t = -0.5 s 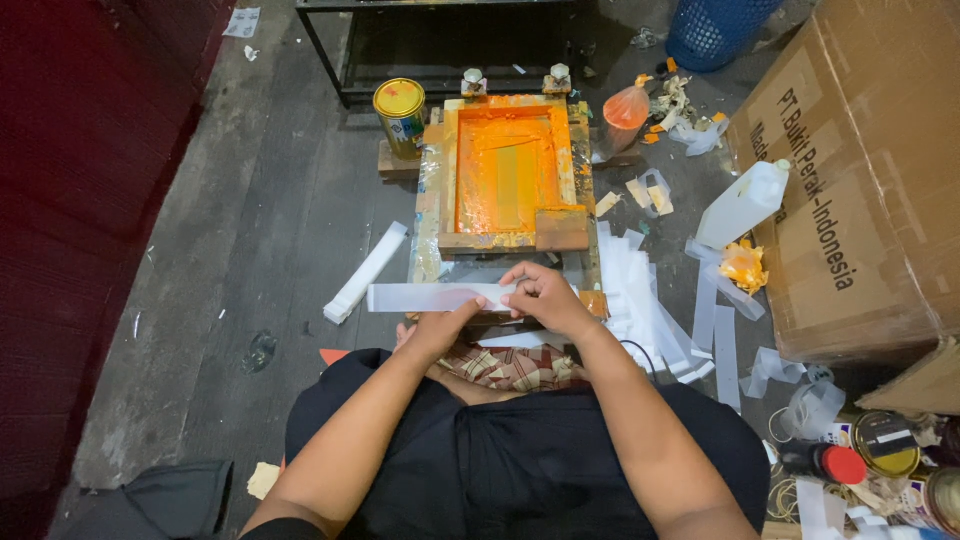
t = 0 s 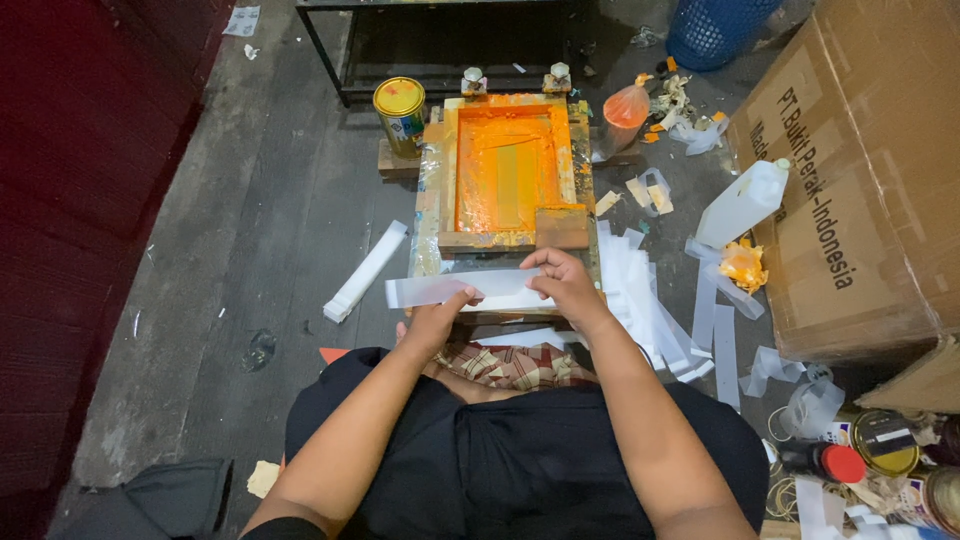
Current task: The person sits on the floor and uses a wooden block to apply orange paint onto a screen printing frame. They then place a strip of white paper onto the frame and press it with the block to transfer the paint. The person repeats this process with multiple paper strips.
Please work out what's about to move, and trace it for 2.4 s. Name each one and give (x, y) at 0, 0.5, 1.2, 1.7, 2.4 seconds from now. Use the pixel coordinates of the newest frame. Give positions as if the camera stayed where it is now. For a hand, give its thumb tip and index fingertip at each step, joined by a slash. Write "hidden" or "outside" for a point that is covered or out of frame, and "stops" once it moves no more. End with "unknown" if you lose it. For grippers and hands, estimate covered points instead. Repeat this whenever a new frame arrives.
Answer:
translucent white paper strip: (465, 287) (495, 279) (510, 259) (501, 253) (542, 273)
left hand: (471, 295)/(477, 303) (466, 290)/(472, 299) (450, 272)/(455, 273) (439, 266)/(438, 256) (479, 287)/(482, 286)
right hand: (528, 283)/(522, 265) (558, 272)/(550, 251) (573, 259)/(567, 237) (566, 247)/(571, 223) (503, 296)/(511, 304)

